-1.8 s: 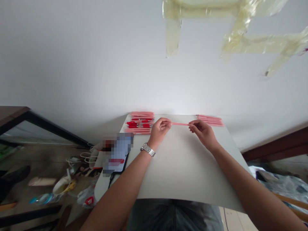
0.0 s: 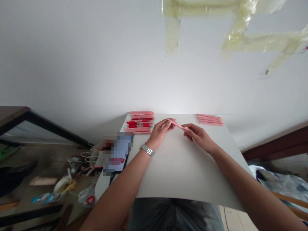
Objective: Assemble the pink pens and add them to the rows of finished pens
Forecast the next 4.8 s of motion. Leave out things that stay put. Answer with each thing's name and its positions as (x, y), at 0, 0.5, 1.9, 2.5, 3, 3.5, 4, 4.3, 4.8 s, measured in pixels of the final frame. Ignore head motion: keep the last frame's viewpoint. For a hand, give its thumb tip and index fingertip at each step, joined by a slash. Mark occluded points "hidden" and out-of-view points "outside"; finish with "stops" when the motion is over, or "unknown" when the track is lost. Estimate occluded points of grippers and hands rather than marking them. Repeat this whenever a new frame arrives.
right hand: (186, 130)/(182, 128) (184, 132)/(180, 136) (182, 133)/(183, 131) (183, 133)/(183, 131) (184, 133)/(183, 132) (184, 131)/(181, 130) stops

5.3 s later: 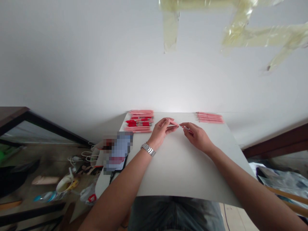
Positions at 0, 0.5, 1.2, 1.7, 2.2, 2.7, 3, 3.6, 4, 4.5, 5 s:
pink pen tip: (173, 123) (169, 121) (164, 123) (161, 121) hidden hidden hidden hidden hidden hidden hidden
left hand: (170, 119)/(173, 121) (167, 118)/(171, 122) (164, 117)/(165, 121) (163, 122)/(163, 121) (163, 125)/(162, 124) (163, 125)/(162, 123) (163, 123)/(163, 121) (175, 126)/(175, 126) (176, 127)/(176, 127) (172, 123)/(170, 123) (168, 122)/(167, 120)

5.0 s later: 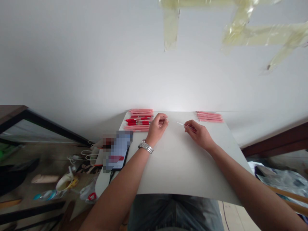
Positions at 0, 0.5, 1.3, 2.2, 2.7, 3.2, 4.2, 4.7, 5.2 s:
left hand: (168, 121)/(167, 119) (167, 123)/(168, 119) (165, 125)/(166, 122) (164, 125)/(166, 124) (164, 126)/(166, 125) (164, 126)/(166, 125) (166, 127)/(166, 124) (166, 124)/(166, 120) (177, 127)/(177, 124)

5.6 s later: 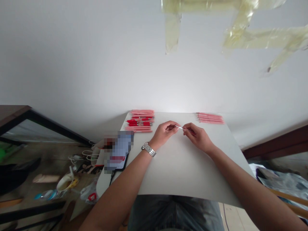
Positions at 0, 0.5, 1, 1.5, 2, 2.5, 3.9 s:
white ink refill: (180, 127) (176, 121) (172, 125) (175, 125) (176, 123) (171, 125) (168, 129)
left hand: (180, 129)/(181, 127) (169, 118)/(168, 119) (172, 121)/(170, 118) (176, 125)/(171, 121) (179, 127)/(175, 125) (170, 127)/(172, 122) (170, 129)/(170, 127)
right hand: (185, 131)/(184, 130) (186, 129)/(185, 128) (182, 132)/(183, 135) (180, 136)/(181, 139) (180, 135)/(181, 138) (182, 133)/(183, 135) (186, 130)/(182, 127)

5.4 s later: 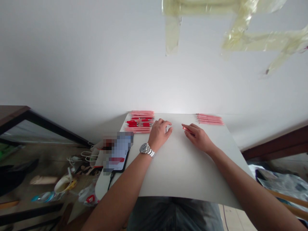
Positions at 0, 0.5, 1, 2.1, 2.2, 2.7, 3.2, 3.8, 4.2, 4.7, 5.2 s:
pink pen barrel: (186, 128) (184, 130) (182, 130) (181, 127) (181, 127) (180, 127) (180, 127) (181, 128) (181, 128) (182, 126) (182, 126)
left hand: (171, 128)/(172, 126) (180, 132)/(180, 129) (180, 131)/(181, 131) (174, 128)/(175, 126) (173, 128)/(175, 126) (173, 128)/(174, 127) (171, 126)/(172, 125) (165, 122)/(166, 123) (165, 123)/(167, 123) (170, 127)/(170, 127) (174, 133)/(175, 130)
right hand: (186, 131)/(181, 125) (184, 134)/(178, 129) (184, 134)/(179, 128) (188, 128)/(186, 127) (188, 129)/(186, 127) (187, 128)/(185, 126) (188, 128)/(187, 128) (189, 128)/(187, 128) (189, 128)/(187, 127) stops

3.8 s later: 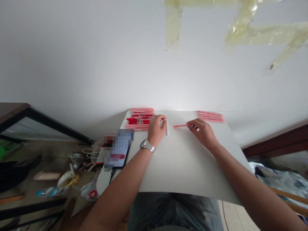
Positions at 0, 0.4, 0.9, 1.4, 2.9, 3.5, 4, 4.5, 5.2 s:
left hand: (165, 120)/(167, 120) (165, 120)/(167, 120) (171, 125)/(170, 125) (174, 131)/(175, 127) (171, 126)/(171, 125) stops

